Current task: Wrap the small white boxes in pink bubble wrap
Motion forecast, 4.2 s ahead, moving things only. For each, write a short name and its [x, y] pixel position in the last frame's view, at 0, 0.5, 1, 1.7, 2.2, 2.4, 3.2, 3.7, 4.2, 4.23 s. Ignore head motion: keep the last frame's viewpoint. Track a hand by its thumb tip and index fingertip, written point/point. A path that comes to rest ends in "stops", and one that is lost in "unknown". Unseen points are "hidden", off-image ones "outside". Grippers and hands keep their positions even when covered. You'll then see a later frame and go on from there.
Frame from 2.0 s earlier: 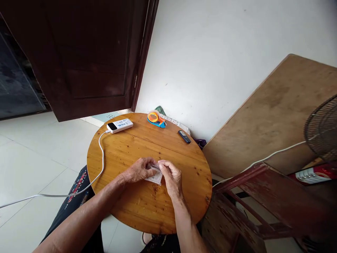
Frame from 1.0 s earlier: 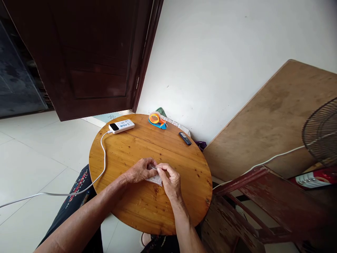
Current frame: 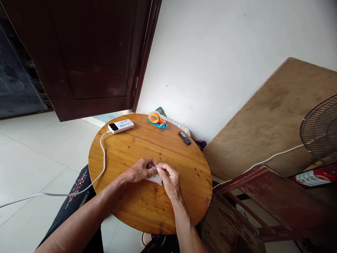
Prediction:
left hand: [159, 171]/[156, 169] [159, 170]/[157, 168] [159, 170]/[157, 168] [151, 173]/[156, 169] [151, 172]/[156, 169] [152, 170]/[156, 168] [152, 170]/[155, 167] [155, 167]/[155, 168] stops

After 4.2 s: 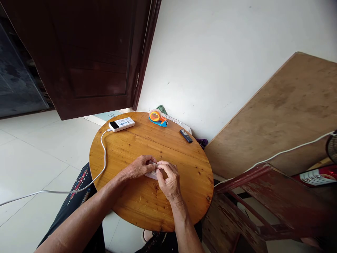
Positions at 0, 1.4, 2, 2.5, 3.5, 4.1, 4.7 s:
right hand: [159, 169]/[156, 170] [159, 169]/[156, 170] [159, 169]/[156, 170] [158, 170]/[156, 169] [158, 166]/[160, 156] [161, 163]/[159, 165] [158, 169]/[156, 170]

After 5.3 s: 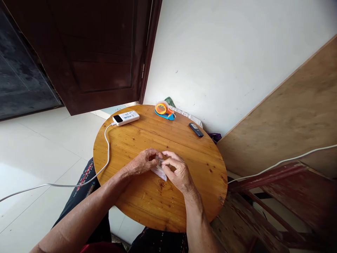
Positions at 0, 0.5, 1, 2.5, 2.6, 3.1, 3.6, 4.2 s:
pink bubble wrap sheet: [160, 169] [161, 171] [161, 164] [164, 153] [165, 152] [163, 152] [162, 164] [161, 162]
small white box: hidden hidden hidden hidden [163, 162] [163, 162] [163, 162] [180, 150]
left hand: [157, 161]/[161, 159] [160, 165]/[164, 152] [158, 159]/[159, 144] [155, 154]/[152, 156] [151, 150]/[149, 155] [148, 146]/[149, 140] [148, 140]/[153, 145] [153, 165]/[158, 148]
right hand: [165, 164]/[161, 168] [173, 148]/[172, 151] [177, 135]/[175, 136] [178, 148]/[175, 155] [183, 147]/[179, 154] [177, 149]/[177, 143] [165, 170]/[166, 179] [178, 154]/[181, 146]

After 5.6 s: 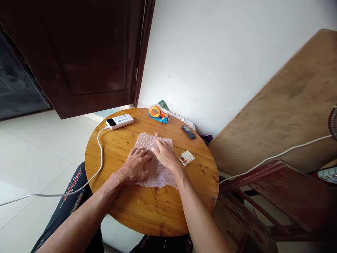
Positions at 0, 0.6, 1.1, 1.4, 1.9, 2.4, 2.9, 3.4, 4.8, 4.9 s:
pink bubble wrap sheet: [154, 162] [156, 164] [153, 167] [152, 162] [153, 165] [153, 164] [154, 163] [154, 163] [161, 146] [162, 147]
small white box: [186, 157] [186, 157] [186, 157] [186, 157] [186, 157] [186, 157] [186, 157] [188, 151] [161, 150] [161, 150]
left hand: [148, 171]/[154, 158] [149, 168]/[154, 155] [156, 150]/[154, 141] [148, 141]/[146, 133] [156, 160]/[156, 148] [148, 190]/[157, 169] [162, 202]/[168, 181] [160, 195]/[166, 180] [153, 158]/[154, 162] [154, 153]/[155, 157]
right hand: [154, 150]/[155, 142] [164, 149]/[169, 144] [164, 149]/[169, 143] [164, 149]/[169, 143] [165, 149]/[169, 143] [165, 149]/[169, 143] [174, 146]/[175, 140] [185, 153]/[188, 146] [168, 160]/[163, 147] [163, 162]/[163, 150]

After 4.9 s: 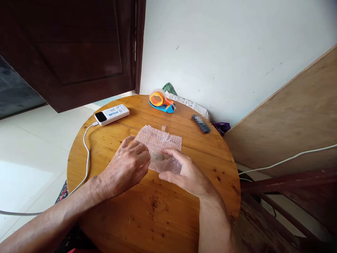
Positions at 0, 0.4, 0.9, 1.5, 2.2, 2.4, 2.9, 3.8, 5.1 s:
pink bubble wrap sheet: [158, 149] [157, 150] [156, 152] [154, 148] [152, 149] [153, 150] [164, 150] [165, 155] [157, 149]
small white box: [156, 157] [155, 161] [156, 164] hidden hidden hidden hidden hidden hidden
left hand: [147, 159]/[149, 164] [149, 156]/[149, 154] [151, 158]/[149, 160] [153, 156]/[149, 159] [133, 157]/[128, 150] [137, 157]/[134, 150] [157, 162]/[155, 156] [156, 163]/[160, 159] [154, 165]/[159, 152]
right hand: [160, 171]/[160, 152] [161, 158]/[163, 162] [162, 158]/[166, 162] [155, 167]/[152, 166] [146, 167]/[149, 164] [146, 168]/[149, 164] [150, 169]/[149, 153] [174, 163]/[178, 150] [160, 169]/[159, 151]

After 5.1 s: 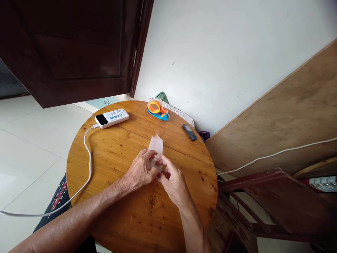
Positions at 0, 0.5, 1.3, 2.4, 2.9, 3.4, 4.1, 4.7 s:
pink bubble wrap sheet: [156, 153] [156, 156] [158, 153] [158, 166] stops
left hand: [154, 167]/[157, 156] [153, 166]/[157, 156] [153, 166]/[160, 159] [157, 161]/[156, 162] [156, 167]/[155, 147] stops
right hand: [159, 171]/[158, 155] [169, 164]/[168, 154] [158, 153]/[158, 153] [158, 165]/[158, 168] [167, 160]/[166, 158] [160, 167]/[154, 162] [163, 162]/[162, 157] [158, 174]/[159, 160]

